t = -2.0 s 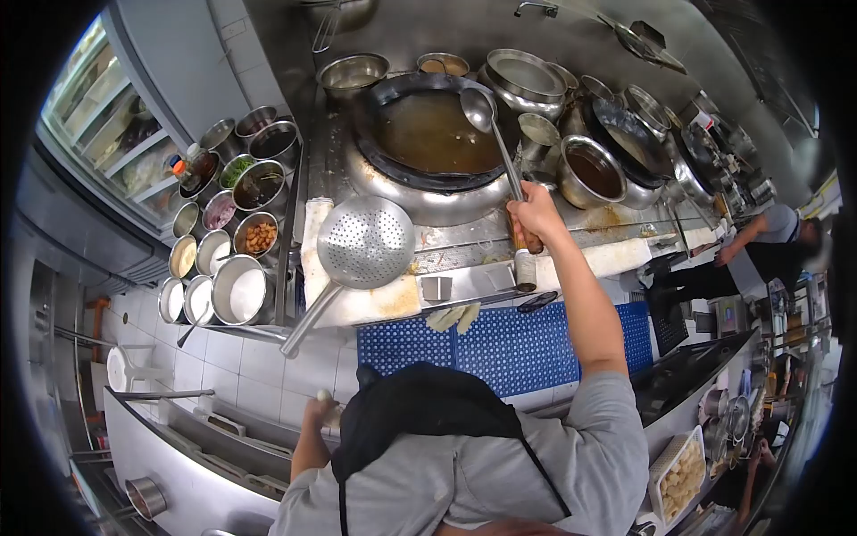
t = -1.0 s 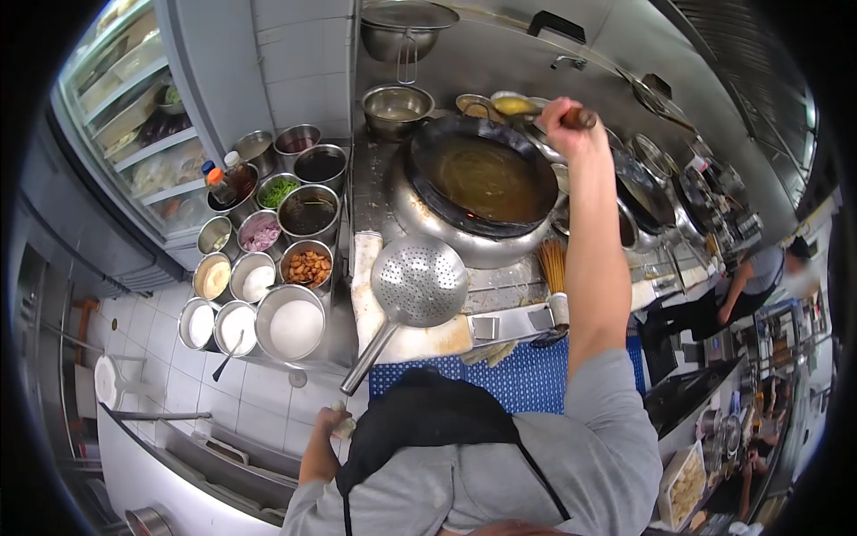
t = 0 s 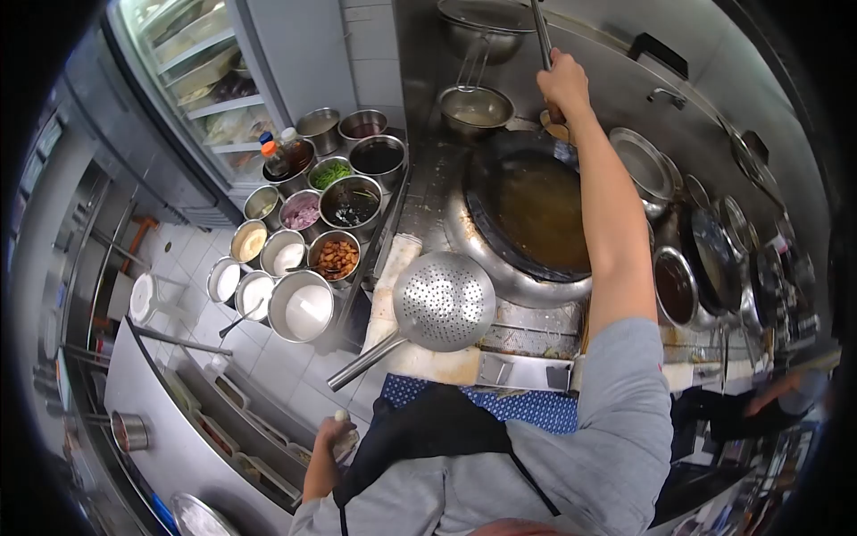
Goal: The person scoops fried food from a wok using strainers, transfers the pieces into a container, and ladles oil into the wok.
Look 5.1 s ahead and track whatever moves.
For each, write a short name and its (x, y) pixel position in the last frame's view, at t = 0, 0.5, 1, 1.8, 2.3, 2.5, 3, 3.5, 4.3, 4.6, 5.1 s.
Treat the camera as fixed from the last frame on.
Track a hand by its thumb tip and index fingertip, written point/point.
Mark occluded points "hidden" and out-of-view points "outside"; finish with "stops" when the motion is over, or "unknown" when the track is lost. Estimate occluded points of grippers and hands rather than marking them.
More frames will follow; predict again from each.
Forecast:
steel ladle with wooden handle: (542, 38) (592, 222) (572, 253) (610, 196) (627, 68) (603, 29) (519, 10) (592, 178) (582, 273) (587, 259) (613, 167)
crumpled white cloth: (345, 431) (343, 404) (331, 406) (340, 407) (332, 419) (332, 429) (340, 442) (336, 402) (328, 409) (332, 404) (338, 411)
left hand: (353, 427)/(345, 427) (351, 410)/(344, 405) (338, 409)/(332, 405) (344, 404)/(338, 405) (341, 416)/(336, 415) (339, 425)/(334, 426) (341, 438)/(341, 435) (343, 408)/(341, 405) (335, 413)/(327, 409) (338, 411)/(330, 406) (344, 411)/(338, 406)
right hand: (548, 72)/(552, 68) (587, 270)/(588, 267) (587, 275)/(589, 280) (658, 197)/(659, 204) (673, 37)/(668, 30) outside (517, 20)/(516, 23) (576, 234)/(585, 217) (598, 288)/(593, 293) (614, 266)/(595, 263) (662, 159)/(663, 162)

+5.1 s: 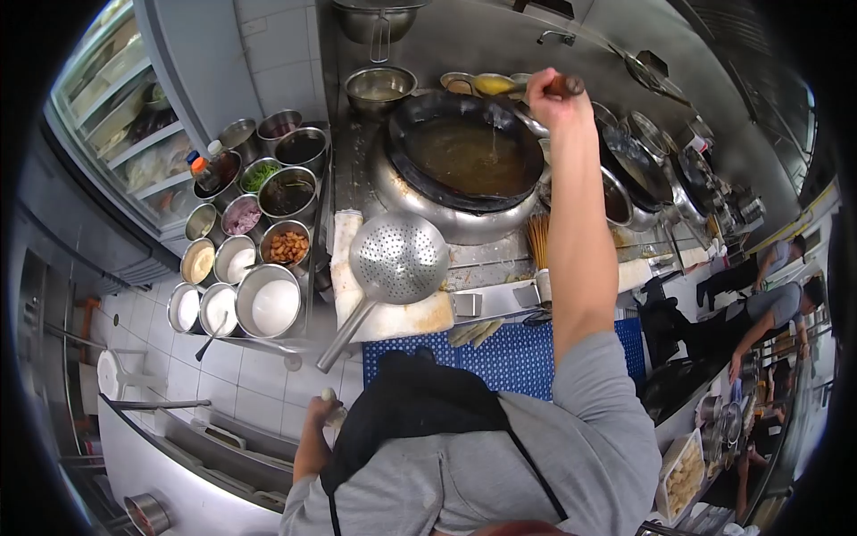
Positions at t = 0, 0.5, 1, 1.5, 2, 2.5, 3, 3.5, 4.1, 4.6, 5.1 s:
steel ladle with wooden handle: (518, 87) outside outside (476, 52) (513, 176) (505, 173) (516, 127) (528, 52) outside outside (433, 21)
crumpled white cloth: (333, 407) (337, 419) (350, 438) (338, 403) (320, 407) (323, 404) (325, 405) (333, 406) (339, 415) stops
left hand: (339, 405)/(331, 403) (341, 413)/(335, 416) (351, 430)/(346, 432) (340, 397)/(336, 401) (327, 409)/(319, 407) (331, 408)/(323, 408) (330, 401)/(326, 405) (338, 402)/(330, 404) (343, 409)/(338, 412) stops
right hand: (557, 71)/(559, 72) outside outside (484, 101)/(492, 81) (516, 201)/(517, 201) (528, 178)/(528, 184) (550, 119)/(552, 122) (569, 31)/(564, 24) outside outside (446, 55)/(449, 37)

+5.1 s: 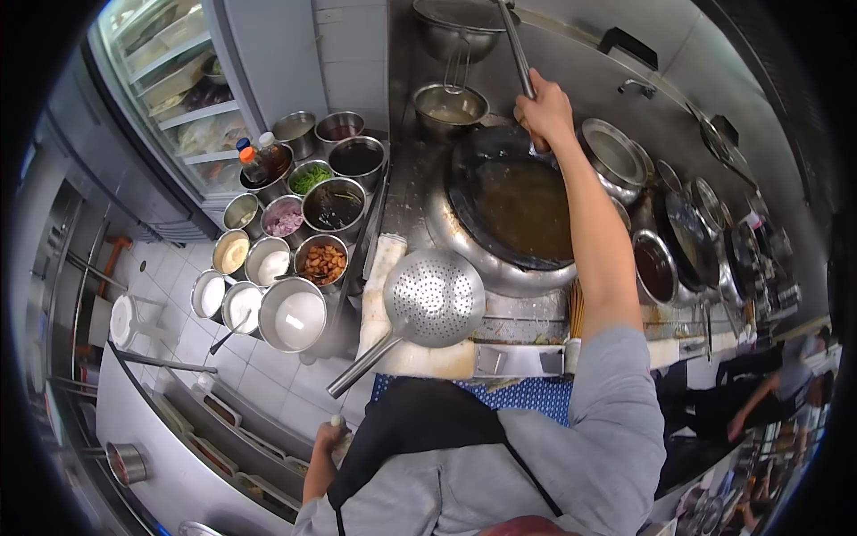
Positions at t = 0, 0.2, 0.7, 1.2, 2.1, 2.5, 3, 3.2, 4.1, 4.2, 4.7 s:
steel ladle with wooden handle: (518, 56) (557, 140) (559, 258) (558, 252) (626, 134) (618, 68) (534, 10) (502, 18) (565, 246) (562, 251) (550, 249)
crumpled white cloth: (340, 430) (339, 418) (332, 408) (326, 413) (336, 414) (332, 431) (340, 442) (343, 447) (331, 410) (329, 412) (323, 421)
left hand: (347, 428)/(339, 429) (345, 417)/(337, 414) (337, 410)/(332, 404) (333, 419)/(327, 415) (342, 416)/(333, 413) (338, 428)/(331, 429) (346, 440)/(338, 442) (348, 442)/(340, 446) (338, 413)/(330, 406) (335, 414)/(328, 407) (328, 425)/(321, 421)
right hand: (526, 99)/(533, 78) (557, 199)/(572, 172) (563, 286)/(564, 284) (590, 264)/(567, 263) (670, 121)/(669, 113) (663, 45)/(660, 36) outside (510, 7)/(508, 7) (560, 283)/(573, 267) (559, 281)/(566, 272) (578, 264)/(574, 267)

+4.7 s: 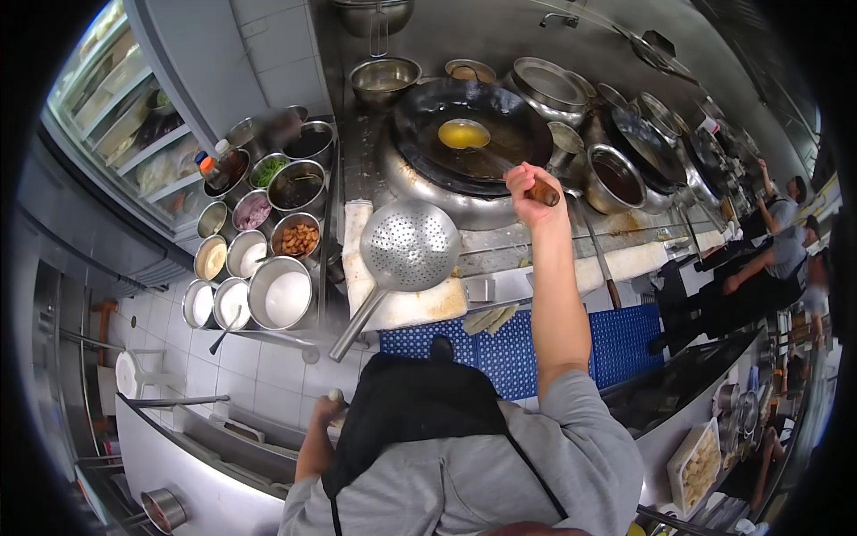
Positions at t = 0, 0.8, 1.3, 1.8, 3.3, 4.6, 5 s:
steel ladle with wooden handle: (498, 158) (509, 34) outside outside (498, 158) outside outside
crumpled white cloth: (337, 403) (347, 399) (364, 414) (368, 426) (339, 403) (365, 420) (366, 423)
left hand: (343, 405)/(336, 404) (355, 398)/(347, 400) (367, 408)/(360, 414) (372, 418)/(364, 423) (347, 405)/(336, 402) (369, 414)/(361, 421) (373, 418)/(364, 424)
right hand: (528, 164)/(525, 169) (542, 11)/(537, 4) outside (421, 15)/(419, 10) (529, 158)/(526, 163) outside (413, 13)/(413, 9)

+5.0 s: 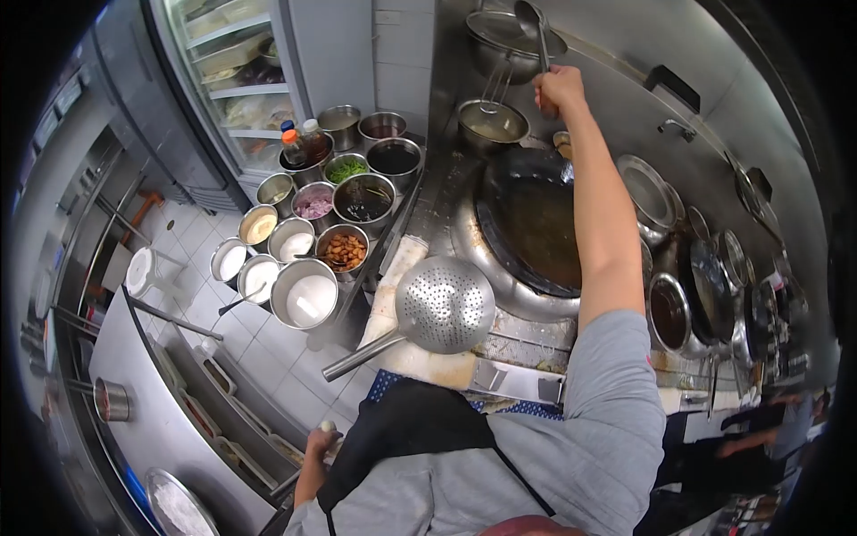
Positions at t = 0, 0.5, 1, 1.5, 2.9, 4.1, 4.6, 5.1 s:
steel ladle with wooden handle: (542, 51) (587, 220) (572, 277) (550, 271) (540, 36) (608, 283) (577, 282) (562, 271)
crumpled white cloth: (331, 434) (330, 405) (311, 410) (318, 402) (329, 437) (490, 41) (471, 110) (365, 354)
fine mesh strainer with wire handle: (513, 35) (513, 35) (513, 35) (513, 35) (513, 35) (550, 31) (533, 48) (509, 42)
left hand: (339, 434)/(328, 433) (337, 406)/(329, 401) (318, 414)/(311, 407) (324, 406)/(316, 398) (335, 436)/(330, 436) (487, 18)/(492, 21) (470, 88)/(476, 90) (367, 352)/(381, 338)
right hand: (541, 78)/(543, 72) (577, 262)/(595, 240) (574, 300)/(575, 300) (583, 288)/(577, 291) (551, 32)/(548, 32) (590, 331)/(604, 312) (582, 311)/(579, 309) (595, 287)/(568, 280)

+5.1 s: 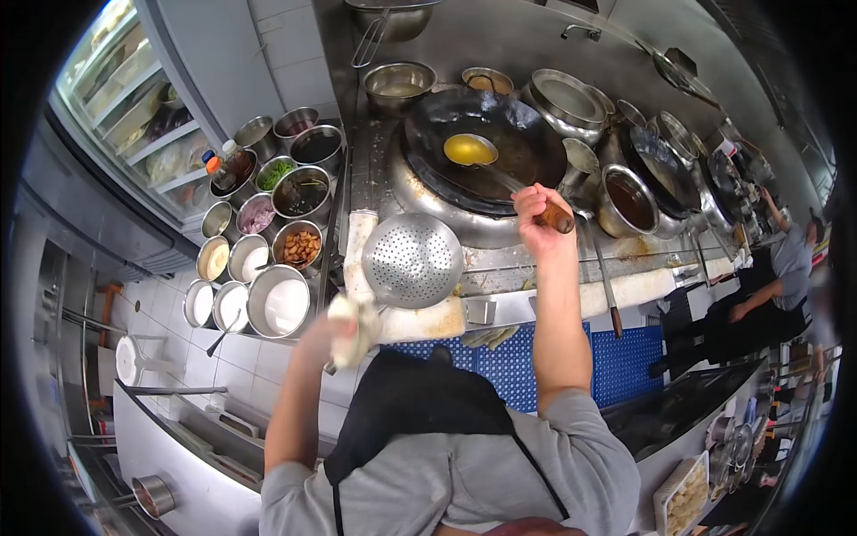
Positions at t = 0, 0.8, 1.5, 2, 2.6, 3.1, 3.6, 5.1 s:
steel ladle with wooden handle: (506, 181) outside (432, 2) (533, 170) (502, 185) (511, 141) (503, 9) (553, 216)
crumpled white cloth: (352, 330) (340, 437) (349, 438) (332, 412) (334, 410) (338, 403) (344, 410) (356, 196)
left hand: (352, 325)/(361, 309) (344, 430)/(345, 433) (350, 428)/(347, 432) (340, 407)/(334, 408) (342, 410)/(336, 407) (349, 404)/(339, 405) (351, 406)/(344, 407) (345, 182)/(370, 171)
right hand: (543, 184)/(515, 188) outside (433, 35)/(436, 26) (531, 200)/(536, 187) (534, 194)/(532, 200) (549, 137)/(544, 141) outside (549, 277)/(562, 248)

